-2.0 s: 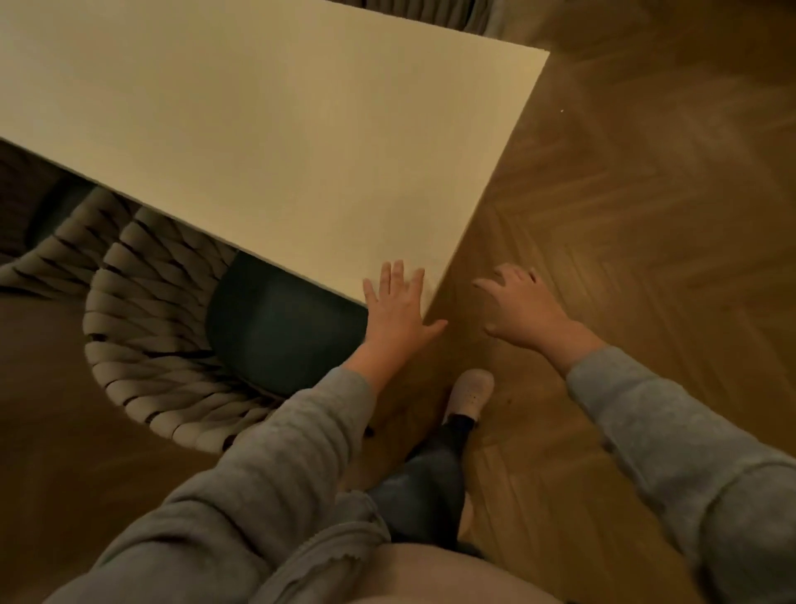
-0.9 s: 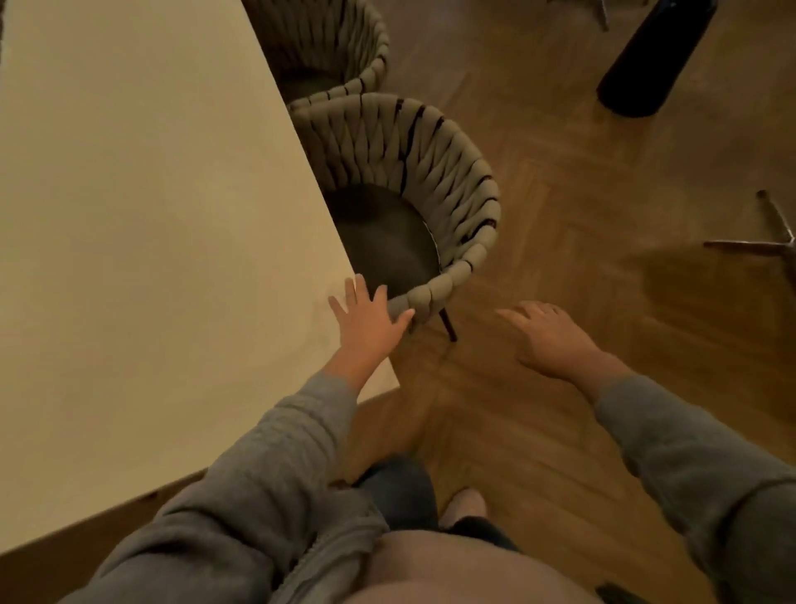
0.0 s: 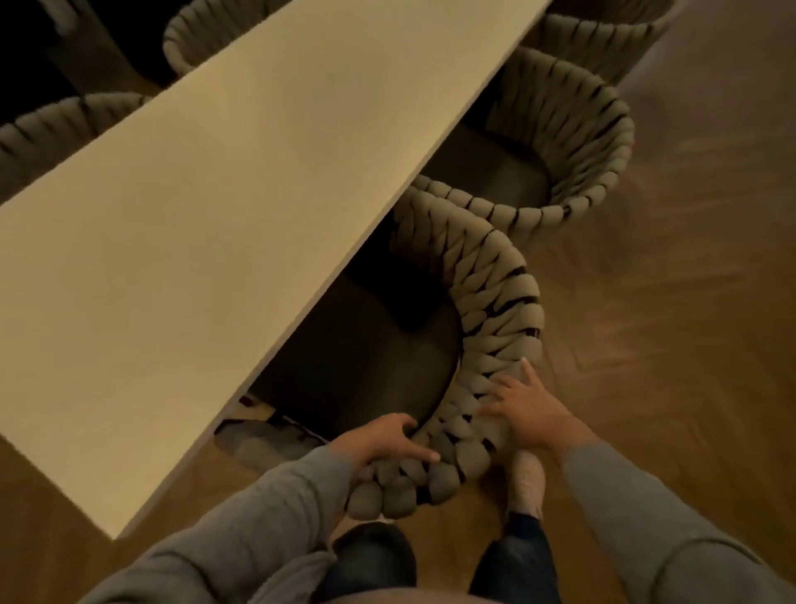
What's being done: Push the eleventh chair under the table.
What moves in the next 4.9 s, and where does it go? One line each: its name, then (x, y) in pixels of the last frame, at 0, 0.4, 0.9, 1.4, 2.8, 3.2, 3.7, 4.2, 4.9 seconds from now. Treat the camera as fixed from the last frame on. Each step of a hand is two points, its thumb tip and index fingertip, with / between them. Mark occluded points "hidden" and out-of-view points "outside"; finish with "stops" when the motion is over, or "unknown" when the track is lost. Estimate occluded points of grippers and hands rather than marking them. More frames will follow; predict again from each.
woven chair with dark grey seat: (392, 355) (392, 356) (398, 363) (396, 399) (359, 381) (357, 377) (347, 392) (319, 446) (319, 446)
left hand: (440, 457)/(416, 423) (475, 468)/(455, 436) (487, 485)/(474, 459) (484, 561)/(474, 522) (427, 526)/(412, 494) (425, 527)/(412, 495) (502, 456)/(445, 437) (572, 240)/(540, 217) (582, 212)/(555, 205)
right hand: (503, 425)/(474, 401) (527, 329)/(495, 333) (539, 345)/(518, 354) (543, 393)/(515, 408) (494, 377)/(474, 388) (496, 378)/(467, 381) (514, 355)/(474, 345) (616, 209)/(585, 186) (612, 137)/(590, 147)

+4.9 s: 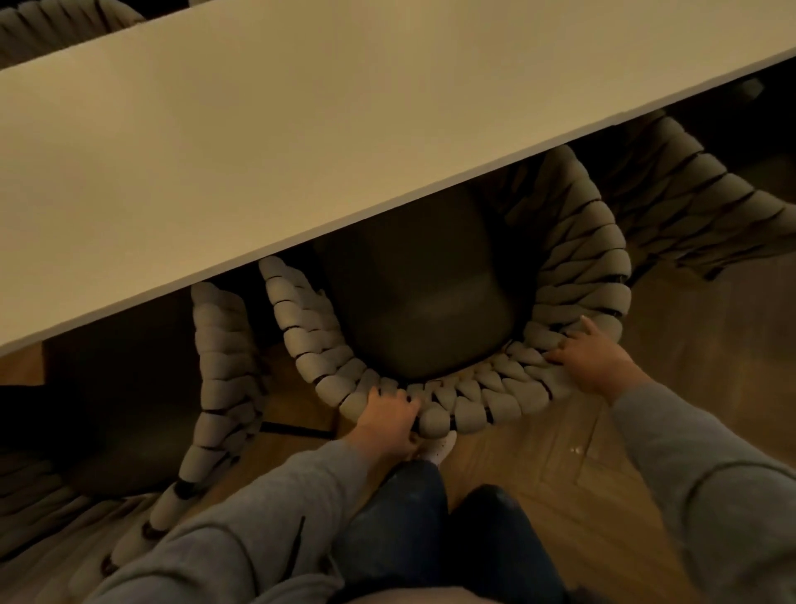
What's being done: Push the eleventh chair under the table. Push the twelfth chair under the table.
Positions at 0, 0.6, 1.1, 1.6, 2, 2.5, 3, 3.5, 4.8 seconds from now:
woven chair with dark grey seat: (442, 305) (439, 298) (450, 291) (441, 287) (433, 297) (395, 306) stops
woven chair with dark grey seat: (709, 187) (709, 187) (709, 187) (709, 187) (709, 187) (709, 187) (709, 187) outside outside
left hand: (418, 437)/(416, 397) (412, 439)/(412, 417) (432, 418)/(433, 391) (416, 400)/(419, 377) (473, 417)/(433, 379) (685, 286)/(646, 237) outside outside outside/(789, 232)
right hand: (569, 369)/(543, 354) (569, 394)/(545, 383) (579, 370)/(561, 365) (563, 353)/(547, 348) (561, 362)/(532, 346) (759, 288)/(745, 233) outside outside outside

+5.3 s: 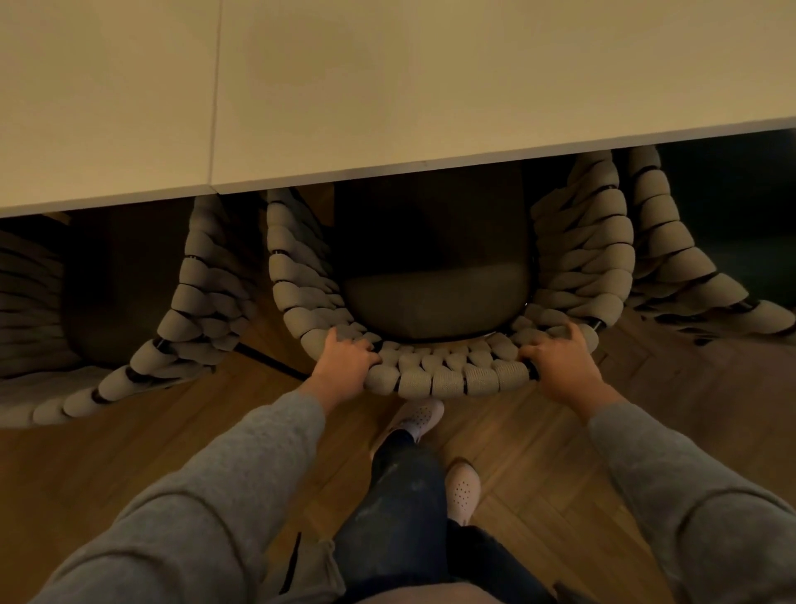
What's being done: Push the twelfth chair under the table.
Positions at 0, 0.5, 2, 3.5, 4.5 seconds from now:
woven chair with dark grey seat: (445, 274) (439, 277) (485, 270) stops
woven chair with green seat: (721, 237) (721, 237) (795, 238) outside outside
left hand: (367, 372)/(382, 354) (361, 374)/(376, 351) (793, 343)/(784, 330) outside outside
right hand: (530, 368)/(517, 360) (525, 367)/(507, 351) outside outside outside

